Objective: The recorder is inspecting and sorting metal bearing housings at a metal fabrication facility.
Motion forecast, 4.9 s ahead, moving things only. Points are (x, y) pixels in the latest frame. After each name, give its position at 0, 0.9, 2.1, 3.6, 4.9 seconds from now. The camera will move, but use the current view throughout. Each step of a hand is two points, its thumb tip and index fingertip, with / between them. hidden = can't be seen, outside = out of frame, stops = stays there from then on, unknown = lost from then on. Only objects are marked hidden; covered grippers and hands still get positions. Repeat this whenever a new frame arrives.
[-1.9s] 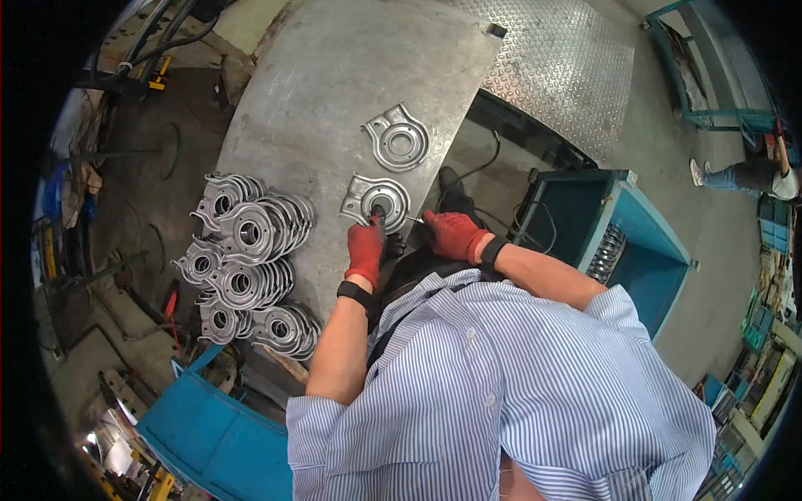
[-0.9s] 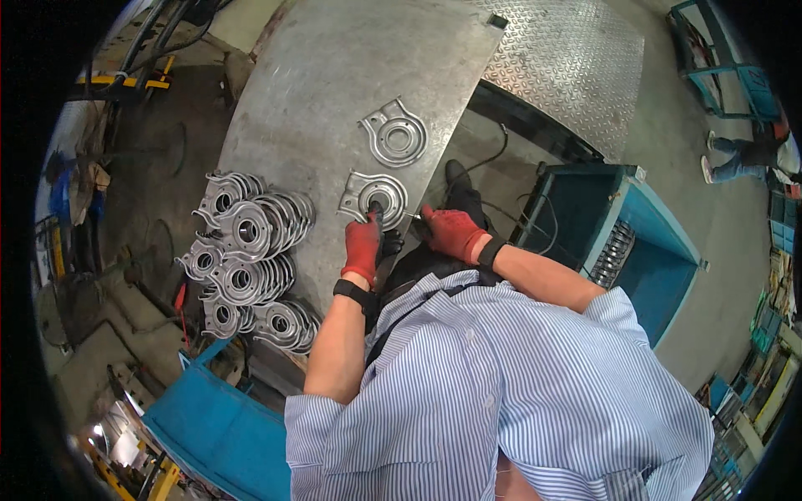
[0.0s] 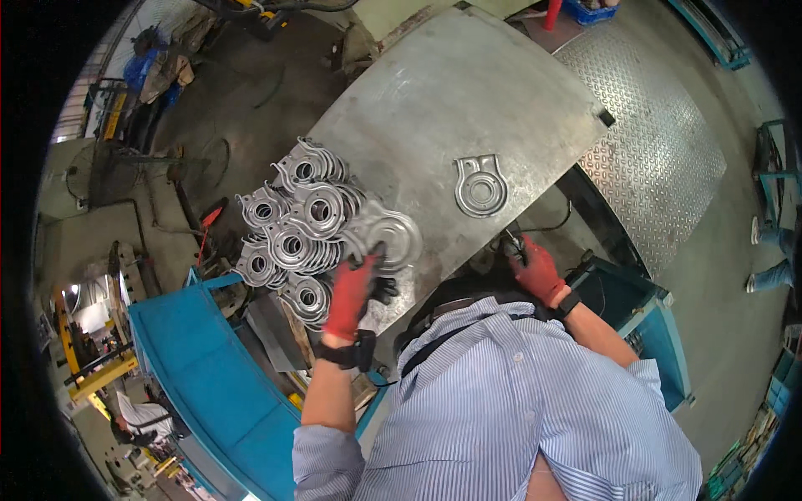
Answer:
stamped metal bearing housing: (383, 238) (299, 213) stops
stamped metal bearing housing: (481, 188) (477, 189) (492, 197) (491, 196) (294, 304)
pneumatic pencil grinder: (515, 244) (546, 247) (519, 236) (518, 235) (531, 232)
left hand: (375, 248)/(382, 259) (465, 189)/(438, 186) (484, 202)/(455, 193) (486, 201)/(462, 192) (294, 310)/(283, 310)
right hand: (510, 256)/(521, 234) (543, 257)/(553, 241) (519, 254)/(523, 235) (516, 249)/(522, 230) (522, 239)/(528, 221)

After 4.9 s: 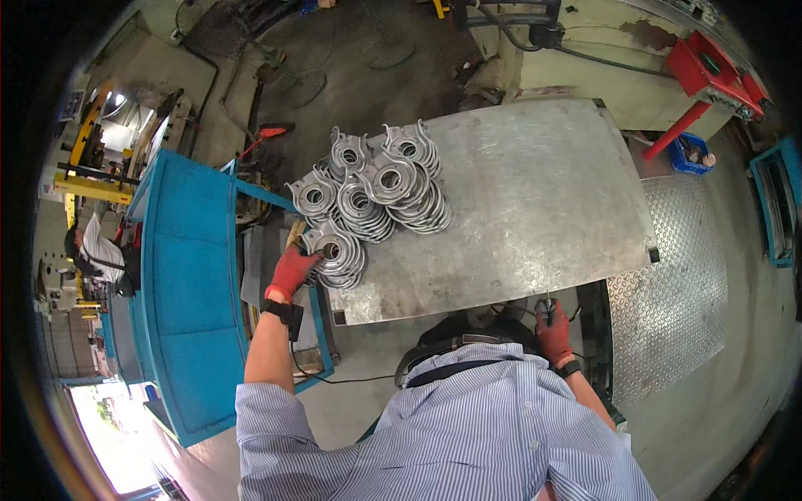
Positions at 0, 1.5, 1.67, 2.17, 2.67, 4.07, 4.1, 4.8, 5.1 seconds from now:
stamped metal bearing housing: hidden outside outside (570, 140) (533, 247) (524, 262) stops
pneumatic pencil grinder: (549, 312) (598, 349) (601, 336) (593, 330) hidden (530, 306) stops
left hand: (319, 254)/(306, 249) (590, 2)/outside (594, 2)/outside (549, 113)/(559, 115) (518, 272)/(527, 278) (517, 266)/(498, 253) stops
right hand: (539, 313)/(551, 302) (592, 346)/(601, 346) (594, 337)/(605, 334) (585, 330)/(599, 322) (553, 328)/(567, 313) (524, 317)/(535, 307) stops

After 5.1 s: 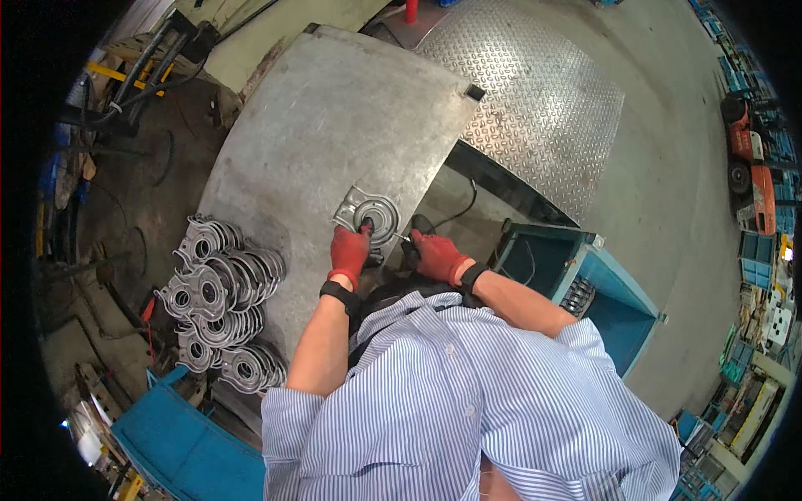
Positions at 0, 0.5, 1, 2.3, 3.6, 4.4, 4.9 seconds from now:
stamped metal bearing housing: (370, 217) (369, 216) (366, 216) (374, 214) (301, 294) stops
pneumatic pencil grinder: (411, 243) (413, 244) (412, 243) (408, 247) (454, 173) (542, 120) (557, 109)
left hand: (369, 223)/(350, 224) (366, 226)/(351, 227) (364, 226)/(351, 225) (376, 220)/(352, 226) (460, 244)/(462, 226) (500, 194)/(501, 185) (513, 197)/(511, 189)
right hand: (415, 259)/(416, 239) (410, 260)/(412, 239) (408, 266)/(414, 242) (417, 253)/(418, 233) (419, 174)/(418, 182) (482, 125)/(479, 131) (498, 129)/(490, 133)

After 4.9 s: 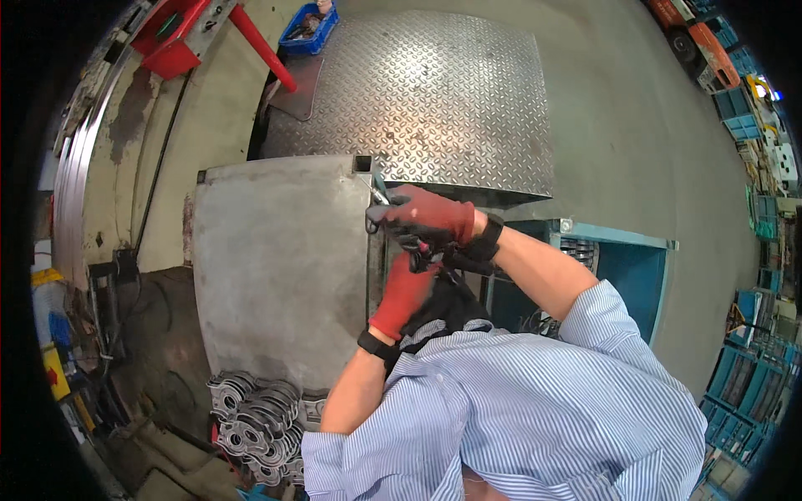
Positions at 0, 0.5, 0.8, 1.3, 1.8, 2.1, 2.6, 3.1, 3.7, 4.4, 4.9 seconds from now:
stamped metal bearing housing: (315, 408) (315, 408) (315, 408) (315, 408) (315, 408) (315, 408) (315, 408) (334, 398) (349, 433) (306, 465) hidden
pneumatic pencil grinder: (395, 215) (401, 220) (391, 208) (396, 206) (414, 183) (401, 161) (376, 151) (355, 183) stops
stack of metal bearing housings: (292, 472) (292, 472) (292, 472) (292, 472) (292, 472) (292, 472) (292, 472) (292, 472) (292, 472) (309, 477) (306, 464)
left hand: (438, 263)/(435, 252) (436, 266)/(433, 252) (431, 256)/(426, 243) (421, 230)/(422, 228) (375, 257)/(363, 243) (347, 314)/(331, 302) (336, 408)/(337, 412) (339, 407)/(323, 419) (352, 448)/(339, 446) (315, 481)/(309, 487) (310, 465)/(308, 464)
right hand: (381, 221)/(379, 223) (396, 215)/(395, 224) (377, 205)/(385, 189) (415, 213)/(425, 181) (450, 211)/(448, 187) (444, 162)/(436, 149) (382, 139)/(385, 132) (373, 199)/(354, 185) (348, 428)/(343, 411) (318, 456)/(298, 443) (313, 450)/(315, 449)

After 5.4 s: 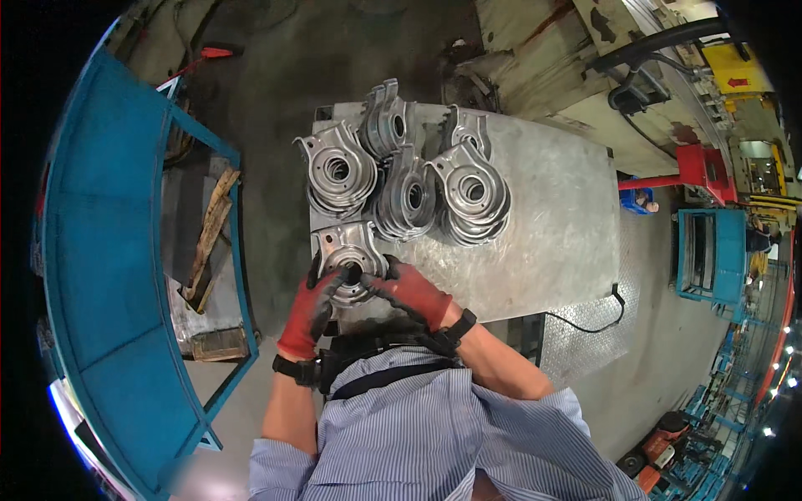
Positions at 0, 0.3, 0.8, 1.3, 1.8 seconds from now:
stack of metal bearing housings: (348, 266) (354, 274) (356, 275) (361, 306) (420, 327)
left hand: (338, 281)/(338, 262) (342, 284)/(347, 273) (333, 266)/(347, 259) (338, 289)/(360, 289) (405, 310)/(416, 313)
right hand: (366, 280)/(370, 268) (378, 291)/(375, 273) (378, 271)/(364, 266) (377, 306)/(370, 294) (425, 344)/(441, 319)

